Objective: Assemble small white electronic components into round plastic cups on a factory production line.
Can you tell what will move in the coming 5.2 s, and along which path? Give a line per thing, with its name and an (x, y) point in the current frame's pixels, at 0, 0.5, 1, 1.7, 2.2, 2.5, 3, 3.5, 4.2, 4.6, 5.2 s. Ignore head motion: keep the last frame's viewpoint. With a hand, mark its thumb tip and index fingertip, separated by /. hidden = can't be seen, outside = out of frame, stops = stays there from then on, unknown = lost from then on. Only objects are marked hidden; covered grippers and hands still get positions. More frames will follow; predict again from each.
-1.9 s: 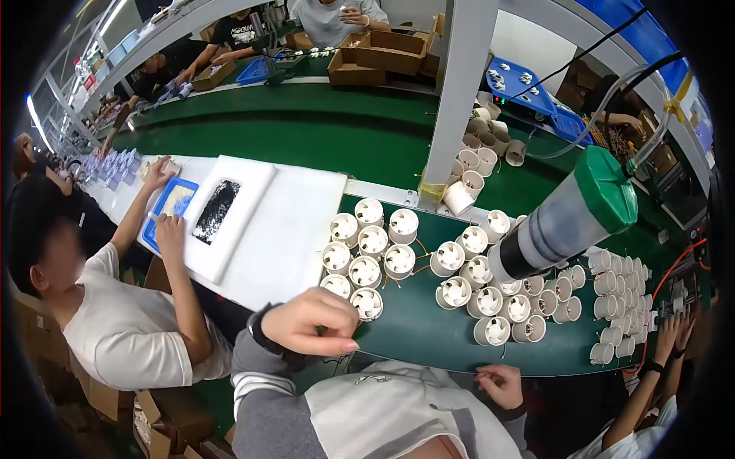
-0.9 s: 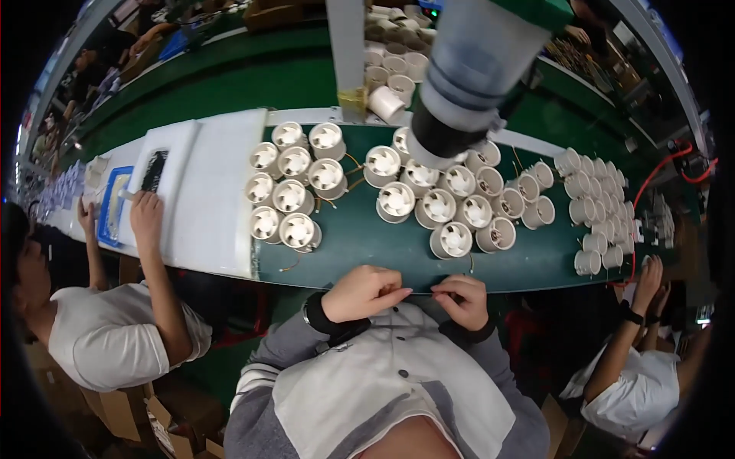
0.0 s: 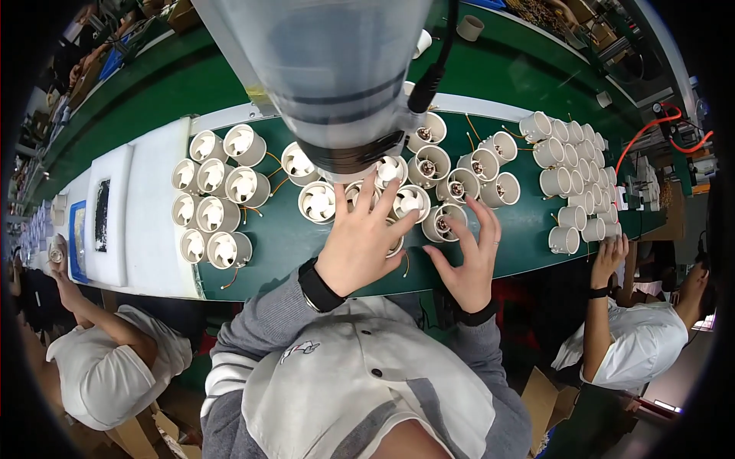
white cup with fan: (300, 162) (300, 162) (300, 162) (300, 162) (300, 162) (289, 140) (259, 146) stops
white cup with fan: (319, 202) (319, 202) (281, 186) (280, 183) (280, 181) (274, 191) stops
white cup with fan: (358, 199) (326, 207) (314, 206) (271, 222) (261, 219) (255, 226) stops
white cup with fan: (392, 243) hidden hidden hidden hidden (256, 270) stops
white cup with fan: (410, 204) (378, 229) (367, 231) (322, 247) (292, 247) (300, 245) (288, 239) (291, 246) stops
white cup with fan: (389, 172) (363, 191) (355, 189) (315, 204) (323, 205) (324, 205) (314, 199) (312, 210) stops
white cup with fan: (328, 172) (328, 172) (328, 172) (328, 172) (328, 172) (322, 155) (294, 156) stops
white cup with fan: (319, 132) (319, 132) (319, 132) (319, 132) (319, 132) (321, 119) (284, 120) stops
white cup with fan: hidden hidden hidden hidden hidden hidden hidden hidden hidden (341, 126) (327, 137)
white cup with fan: (387, 138) (387, 138) (387, 138) (387, 138) (387, 138) (387, 138) (387, 138) (387, 138) hidden hidden (335, 172)
white cup with motor: (446, 223) (410, 235) (408, 235) (439, 230) (455, 231) stops
white cup with motor: (459, 187) (446, 203) (449, 203) (467, 191) stops
left hand: (399, 255)/(417, 215) (360, 259)/(370, 235) (356, 255)/(355, 240) (316, 267)/(312, 259) (279, 267)/(284, 252) (317, 273)/(329, 247) (309, 260)/(318, 235) (364, 287)/(382, 273) (345, 303)/(351, 293) (341, 305)/(346, 298) (349, 298)/(351, 286)
right hand: (434, 247)/(451, 218) (382, 249)/(391, 209) (400, 249)/(403, 214) (428, 239)/(425, 208) (360, 187)/(364, 147) (349, 158)/(340, 119) (343, 159)/(322, 117) (376, 200)/(374, 163) (352, 115)/(356, 100) (356, 141)/(360, 127) (346, 181)/(345, 144)

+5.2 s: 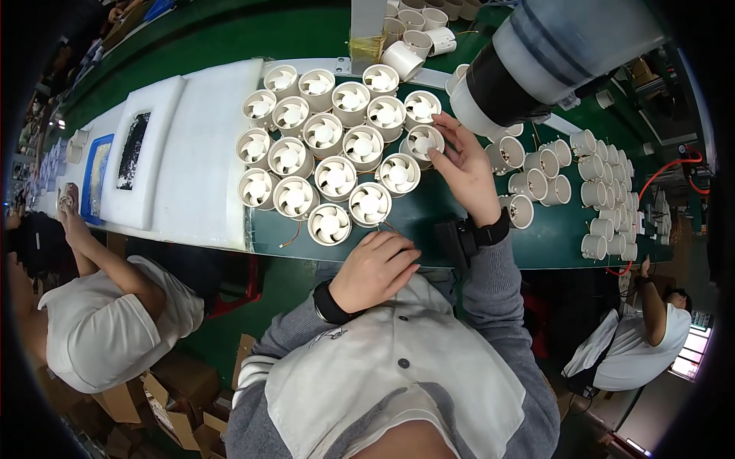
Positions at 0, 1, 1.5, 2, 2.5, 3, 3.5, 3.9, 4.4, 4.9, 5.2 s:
white cup with motor: (543, 164) (543, 164) (527, 162) (538, 164) stops
white cup with motor: (558, 154) (558, 154) (550, 149) (550, 140) stops
white cup with motor: (510, 130) (510, 130) (518, 131) (528, 131) stops
white cup with motor: (458, 80) (458, 80) (458, 80) (458, 80) (454, 75) (496, 110) (501, 113) stops
left hand: (411, 269)/(417, 256) (517, 188)/(505, 139) (510, 117)/(503, 101) (486, 110)/(475, 92) (465, 89)/(434, 57) (499, 100)/(476, 82) (542, 203)/(535, 189) unknown
right hand: (429, 154)/(432, 120) (521, 233)/(570, 200) (573, 161)/(555, 141) (548, 217)/(574, 179) (490, 253)/(556, 216) unknown

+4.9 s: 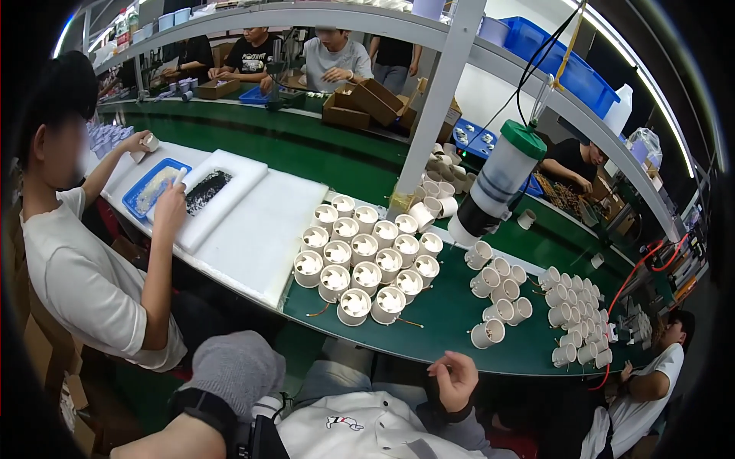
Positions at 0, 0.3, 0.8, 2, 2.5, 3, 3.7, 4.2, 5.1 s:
right hand: (443, 364)/(450, 351) (450, 336)/(451, 329) (446, 342)/(444, 345) (424, 344)/(434, 319) (424, 348)/(432, 320) (425, 349)/(432, 322) (426, 348)/(431, 324) stops

